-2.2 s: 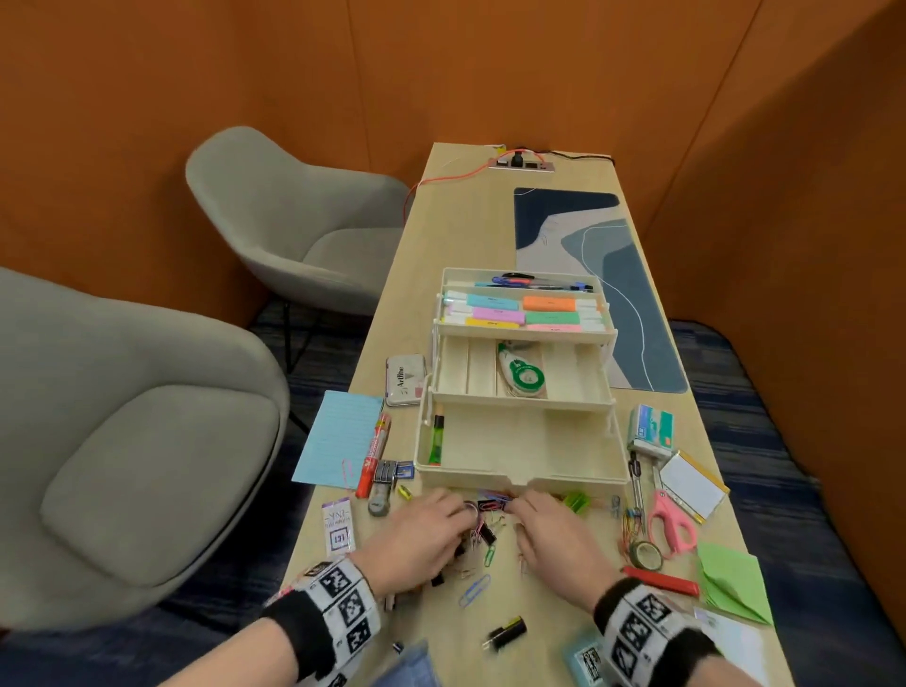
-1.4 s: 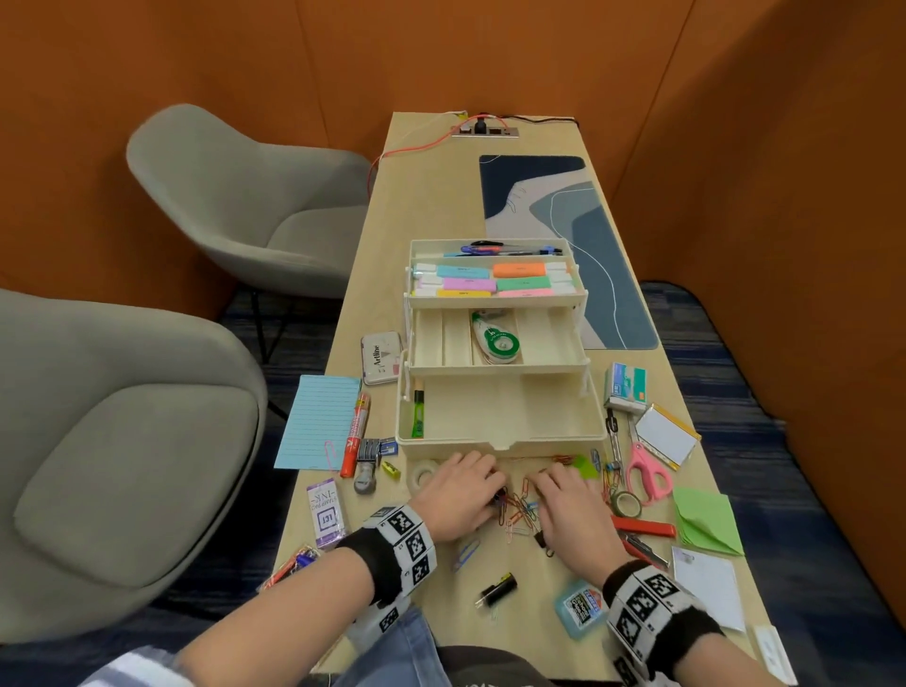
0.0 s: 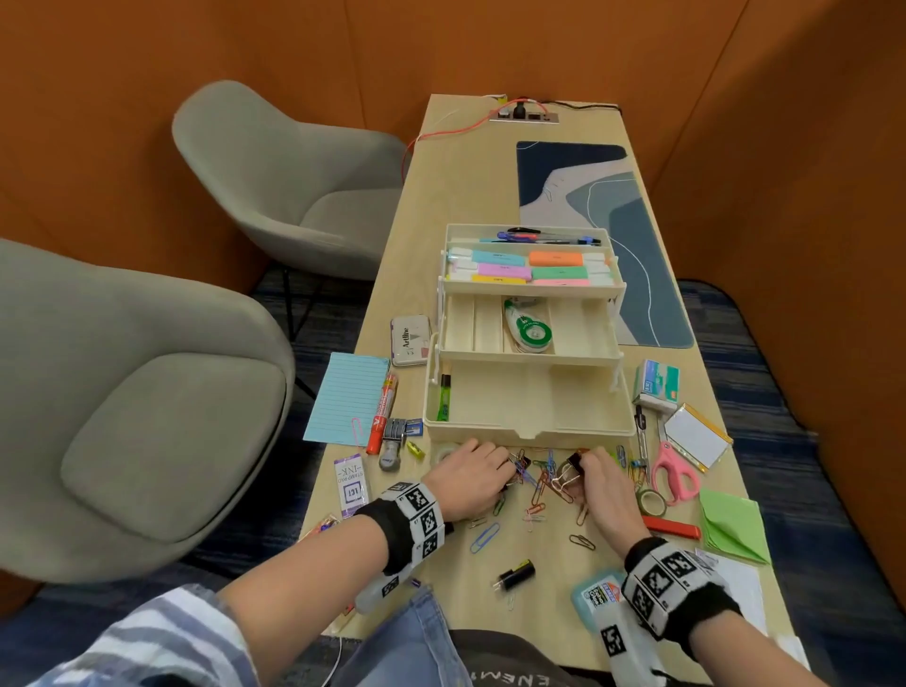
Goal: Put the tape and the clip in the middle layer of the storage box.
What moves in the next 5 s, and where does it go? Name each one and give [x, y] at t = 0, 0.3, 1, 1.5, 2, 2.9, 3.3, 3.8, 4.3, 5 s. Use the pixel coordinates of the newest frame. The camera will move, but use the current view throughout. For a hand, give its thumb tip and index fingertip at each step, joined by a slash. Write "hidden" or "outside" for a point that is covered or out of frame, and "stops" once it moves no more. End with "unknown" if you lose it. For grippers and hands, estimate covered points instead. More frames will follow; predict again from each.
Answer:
bunch of black binder clips: [575, 463] [579, 463] [533, 472] [546, 477] [550, 485] [565, 490] [574, 477] [565, 493] [555, 509] [464, 497]
small handful of black binder clips: hidden hidden [500, 463] hidden hidden [499, 476] [511, 479] [514, 482] [433, 444] [409, 481]
left hand: [503, 482]/[507, 463] [504, 471]/[504, 463] [493, 472]/[486, 472] [534, 477]/[504, 463] [500, 467]/[495, 459] [516, 489]/[495, 467] [513, 472]/[501, 454] [520, 486]/[509, 459] [453, 444]/[454, 452] [424, 460]/[420, 473]
right hand: [584, 457]/[573, 473] [582, 451]/[565, 462] [526, 477]/[540, 468] [536, 485]/[550, 472] [545, 495]/[555, 482] [544, 488]/[545, 485] [574, 482]/[561, 462] [582, 494]/[573, 503] [545, 488]/[536, 497] [455, 503]/[463, 482]

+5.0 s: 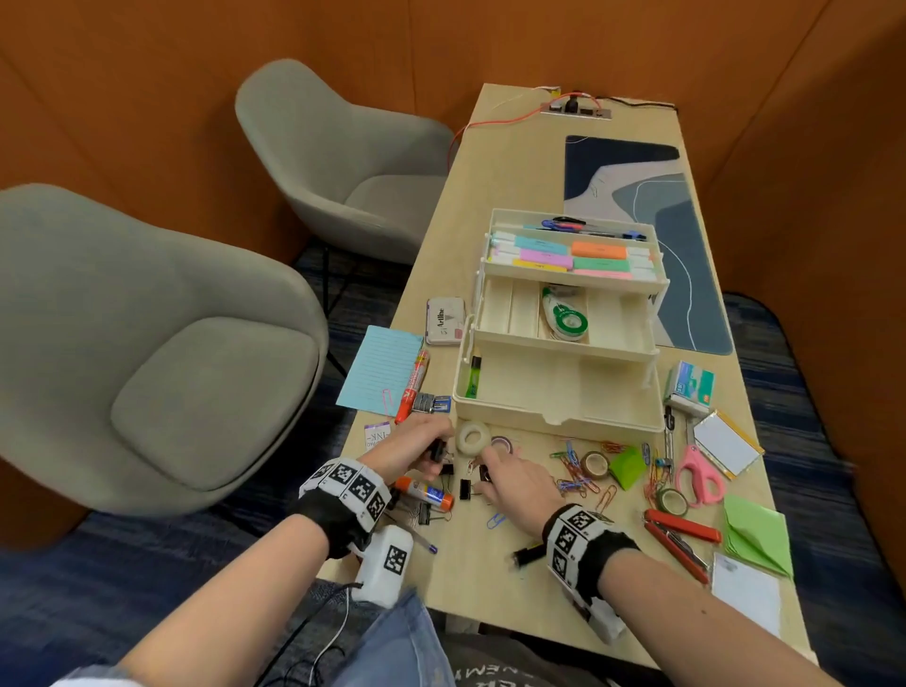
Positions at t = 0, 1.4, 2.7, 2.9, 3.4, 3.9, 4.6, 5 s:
bunch of black binder clips: [486, 473] [489, 474] [562, 459] [563, 443] [527, 329] [500, 305] stops
small handful of black binder clips: [436, 449] hidden [491, 294] [491, 297] [491, 302] hidden hidden hidden
left hand: [452, 432]/[448, 442] [447, 479]/[460, 464] [511, 298]/[491, 311] [505, 297]/[488, 311] [473, 296]/[479, 298] [479, 299]/[488, 295] [481, 309]/[489, 304] [438, 450]/[439, 445]
right hand: [477, 478]/[486, 459] [488, 479]/[492, 460] [552, 461]/[558, 452] [553, 443]/[559, 436] [505, 297]/[509, 307] [510, 286]/[501, 277] [523, 369]/[505, 367] [483, 496]/[465, 483]

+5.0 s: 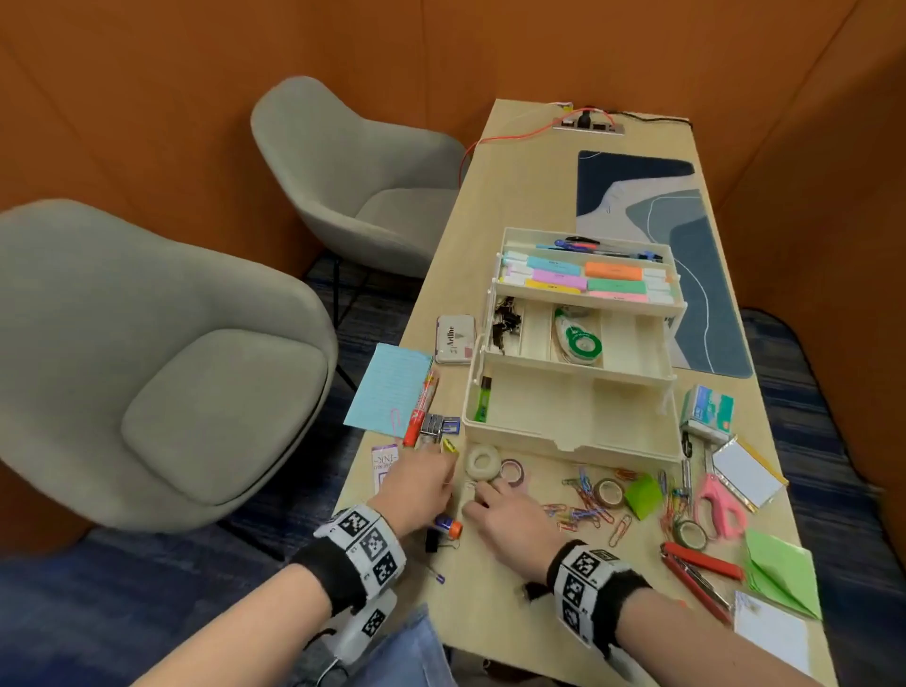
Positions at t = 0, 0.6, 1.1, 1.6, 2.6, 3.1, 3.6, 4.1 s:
black binder clip: [432, 540] [432, 540] [432, 540] [432, 541] [554, 487] [543, 444] [552, 423] [547, 341]
orange and white glue stick: [446, 525] [446, 525] [438, 507] [459, 484] stops
left hand: [446, 476]/[448, 470] [464, 472]/[463, 461] [400, 472]/[408, 493] [390, 511]/[393, 510] [500, 320]/[482, 324] [496, 309]/[496, 305] [507, 315]/[495, 329] [492, 302]/[490, 324]
right hand: [492, 525]/[474, 510] [515, 500]/[518, 513] [460, 505]/[466, 497] [430, 547]/[438, 523] [546, 496]/[553, 485] [537, 451]/[546, 442] [545, 429]/[557, 423] [538, 341]/[548, 339]

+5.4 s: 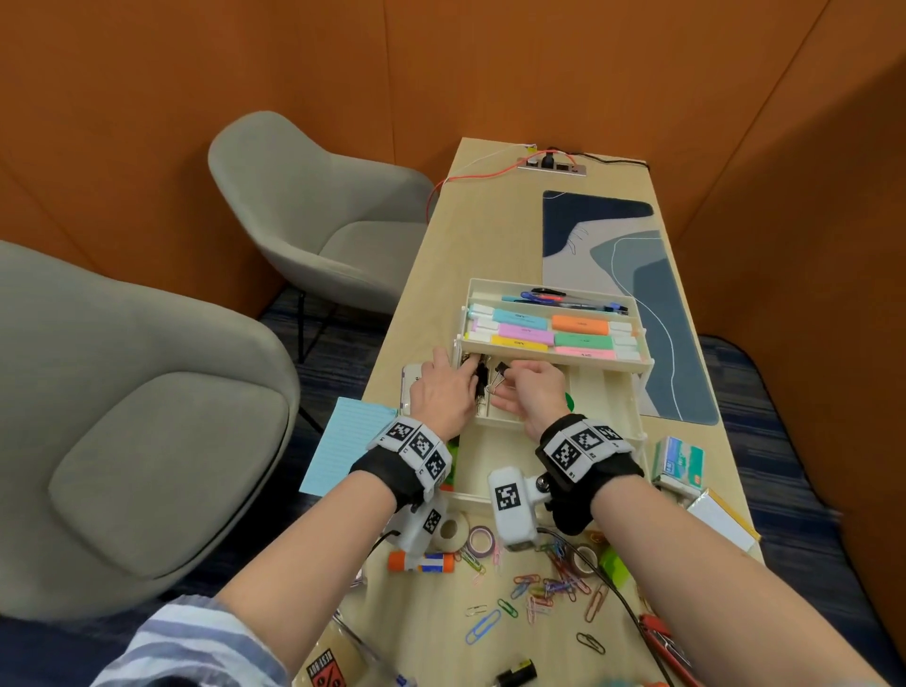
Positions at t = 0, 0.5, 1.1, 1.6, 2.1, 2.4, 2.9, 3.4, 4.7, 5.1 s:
small green sticky note pad: [614, 567] [614, 567] [614, 567] [614, 567] [614, 567] [614, 567] hidden hidden [615, 583] [668, 547]
left hand: [474, 374]/[473, 357] [479, 387]/[484, 369] [478, 396]/[480, 378] [462, 390]/[478, 349] [434, 393]/[452, 375] [447, 403]/[460, 386] [495, 401]/[485, 363] [509, 399]/[502, 361] [568, 567]/[596, 525] [604, 572]/[600, 535]
right hand: [514, 373]/[510, 366] [512, 367]/[512, 361] [492, 369]/[491, 363] [488, 363]/[480, 354] [489, 382]/[474, 384] [486, 381]/[467, 386] [522, 427]/[504, 416] [593, 540]/[571, 534] [606, 584]/[616, 552] [651, 543]/[670, 525]

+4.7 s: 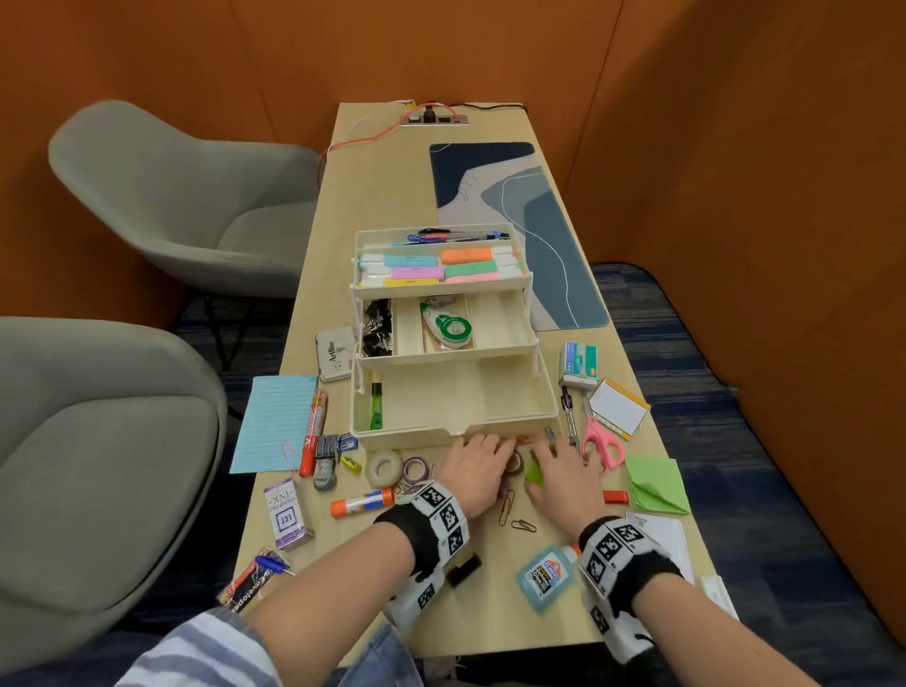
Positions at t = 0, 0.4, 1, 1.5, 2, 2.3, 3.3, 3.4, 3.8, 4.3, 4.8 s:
small green sticky note pad: [535, 472] [572, 430] [560, 420] stops
bunch of colored paper clips: [471, 488] [471, 488] [471, 488] [471, 488] [471, 488] [473, 498] [508, 467] [513, 465] [515, 464] [498, 460] [468, 346]
a few colored paper clips: hidden hidden hidden hidden hidden hidden hidden hidden [484, 491] [435, 401] [412, 305]
left hand: [493, 469]/[511, 428] [523, 464]/[518, 436] [481, 478]/[467, 459] [450, 473]/[445, 455] [432, 462]/[432, 451] [449, 495]/[448, 479] [472, 522]/[473, 465] [470, 505]/[474, 480] [458, 490]/[471, 486] [428, 405]/[435, 401] [405, 307]/[411, 305]
right hand: [528, 474]/[533, 446] [557, 429]/[571, 412] [515, 473]/[503, 455] [467, 469]/[464, 437] [494, 480]/[470, 450] [477, 511]/[475, 464] [504, 475]/[503, 462] [510, 475]/[509, 458] [511, 475]/[512, 457] [502, 474]/[501, 462] [467, 360]/[465, 349]

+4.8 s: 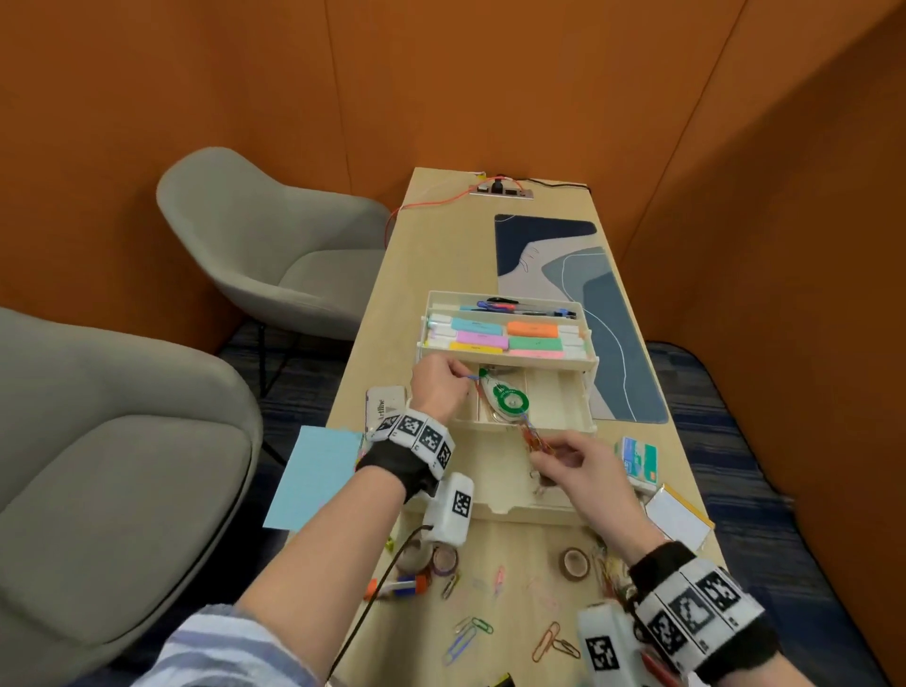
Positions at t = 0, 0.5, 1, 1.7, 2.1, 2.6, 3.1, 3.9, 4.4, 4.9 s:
bunch of colored paper clips: [537, 442] [469, 367] [467, 403] [467, 399] [465, 394] stops
left hand: [466, 382]/[473, 381] [442, 384]/[452, 377] [453, 380]/[459, 374] [462, 415]/[464, 405] [458, 401]/[464, 401] [454, 394]/[461, 389] [474, 396]/[476, 389] [528, 562]/[541, 539] [590, 566]/[619, 532] [571, 573]/[617, 535]
right hand: [531, 455]/[530, 443] [464, 383]/[468, 378] [482, 386]/[476, 377] [485, 396]/[479, 379] [484, 390]/[482, 388] [487, 384]/[470, 383] [586, 542]/[566, 534] [581, 603]/[583, 575] [641, 585]/[625, 545] [608, 609]/[621, 586]

